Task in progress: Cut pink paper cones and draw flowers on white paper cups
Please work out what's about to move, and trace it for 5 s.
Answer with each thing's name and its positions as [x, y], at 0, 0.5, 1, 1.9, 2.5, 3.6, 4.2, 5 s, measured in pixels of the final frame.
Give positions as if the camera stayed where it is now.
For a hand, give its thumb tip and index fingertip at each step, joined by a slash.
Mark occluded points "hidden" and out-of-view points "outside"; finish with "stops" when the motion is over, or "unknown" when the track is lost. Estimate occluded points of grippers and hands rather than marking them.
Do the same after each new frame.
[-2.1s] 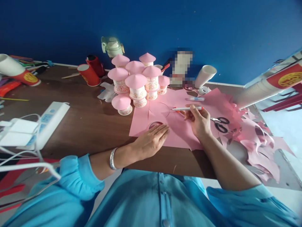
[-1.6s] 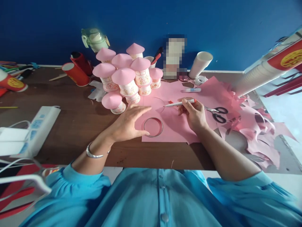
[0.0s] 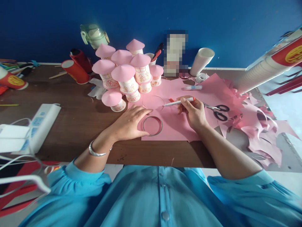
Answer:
white marker with red end: [179, 102] [178, 102] [177, 102] [142, 111] [162, 105] [177, 138] [211, 132] [172, 132]
left hand: [148, 132]/[153, 113] [158, 135]/[163, 124] [163, 163]/[165, 125] [163, 163]/[165, 124] [161, 159]/[166, 124] [163, 158]/[165, 123] [163, 151]/[165, 123] [153, 130]/[164, 123]
right hand: [181, 98]/[178, 101] [180, 98]/[178, 101] [178, 98]/[176, 102] [134, 109]/[143, 111] [158, 101]/[162, 105] [174, 138]/[170, 136] [194, 144]/[186, 133] [168, 142]/[161, 140]

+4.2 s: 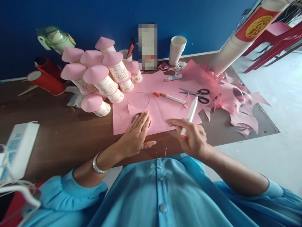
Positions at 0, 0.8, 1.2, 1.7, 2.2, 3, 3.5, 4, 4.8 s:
white marker with red end: [190, 116] [159, 124] [156, 140] [126, 144] [126, 135] [136, 145] [147, 146] [154, 143] [162, 94]
left hand: [155, 144]/[152, 118] [141, 127]/[151, 118] stops
right hand: [179, 131]/[167, 122] [157, 135]/[149, 135] [152, 157]/[145, 150] [123, 158]/[125, 152] [123, 143]/[126, 141] [135, 152]/[136, 151] [149, 149]/[148, 151] [156, 143]/[153, 146] [163, 104]/[156, 97]

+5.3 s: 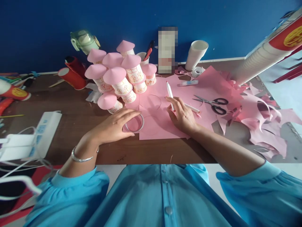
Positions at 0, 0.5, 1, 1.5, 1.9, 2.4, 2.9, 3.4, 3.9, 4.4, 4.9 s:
thin tape roll ring: [134, 123] [121, 127] [111, 127] [106, 125] stops
white marker with red end: [170, 96] [172, 95] [200, 95] hidden [255, 82] hidden [199, 99] hidden [198, 87] [202, 88] [202, 88]
red marker cap: [168, 98] [168, 98] [168, 98] [168, 98] [169, 98] [155, 97] [157, 103] [158, 103] [179, 86] stops
white marker with orange cap: [192, 108] [192, 108] [192, 108] [192, 108] [192, 108] [192, 108] [192, 108] [192, 108] [192, 108] [192, 108] [184, 104]
pink paper sheet with scalloped edge: [169, 124] [169, 124] [169, 124] [169, 124] [169, 124] [169, 124] [169, 124] [169, 124] [169, 124] [174, 125] [176, 128]
left hand: [134, 132]/[142, 114] [125, 135]/[127, 118] [115, 131]/[115, 116] [135, 125]/[139, 116] [167, 100]/[171, 98] [159, 100]/[155, 98] [160, 104]/[159, 103] [161, 106]/[160, 100] [146, 116]/[146, 106] [150, 121]/[147, 112] [150, 119]/[147, 118]
right hand: [170, 108]/[166, 99] [172, 106]/[168, 99] [176, 104]/[173, 99] [192, 92]/[187, 90] [199, 84]/[194, 85] [186, 95]/[183, 97] [178, 100]/[174, 104] [178, 99]/[175, 101] [184, 96]/[180, 95] [193, 96]/[191, 94] [182, 104]/[185, 89]

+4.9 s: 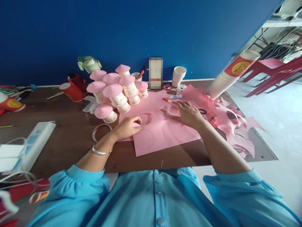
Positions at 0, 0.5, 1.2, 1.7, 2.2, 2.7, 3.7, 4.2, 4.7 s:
white marker with orange cap: [169, 113] [173, 111] [182, 108] stops
pink paper sheet with scalloped edge: [164, 134] [162, 128] [168, 126] [161, 126] [157, 121] [158, 120] [158, 119] [158, 117] [155, 113]
black-handled scissors: [202, 112] [199, 113] [196, 115] [199, 116] [206, 108] [188, 118] [171, 135] [173, 139] [168, 150]
left hand: [143, 127]/[140, 127] [143, 119]/[140, 116] [151, 125]/[150, 124] [141, 119]/[142, 118] [136, 112]/[136, 112] [140, 116]/[144, 114] [147, 119]/[148, 117] [144, 118]/[147, 118] [140, 115]/[143, 111]

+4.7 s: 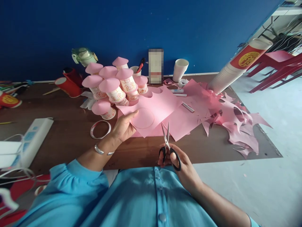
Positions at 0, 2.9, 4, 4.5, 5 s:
pink paper sheet with scalloped edge: [155, 109] [159, 113] [162, 118] stops
black-handled scissors: [168, 148] [164, 142] stops
left hand: [139, 110]/[142, 107] [148, 120]/[146, 111] [149, 123]/[151, 110] stops
right hand: [171, 153]/[160, 148] [161, 145]/[160, 147] stops

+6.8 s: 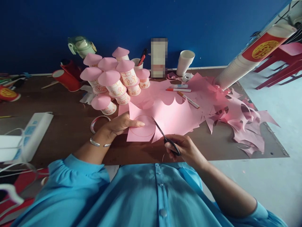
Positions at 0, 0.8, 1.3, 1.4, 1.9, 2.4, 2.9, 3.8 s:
pink paper sheet with scalloped edge: [163, 119] [163, 121] [163, 122] [163, 122] [163, 123] [162, 124] [161, 124] [161, 127]
left hand: [148, 126]/[152, 113] [148, 126]/[154, 112] [148, 129]/[153, 115] [148, 128]/[153, 115] [147, 126]/[153, 113] [145, 128]/[153, 114] [145, 131]/[152, 119] [144, 134]/[151, 125]
right hand: [162, 143]/[164, 148] [164, 144]/[165, 148] [166, 144]/[162, 145] [166, 144]/[162, 145] [165, 142]/[162, 142] stops

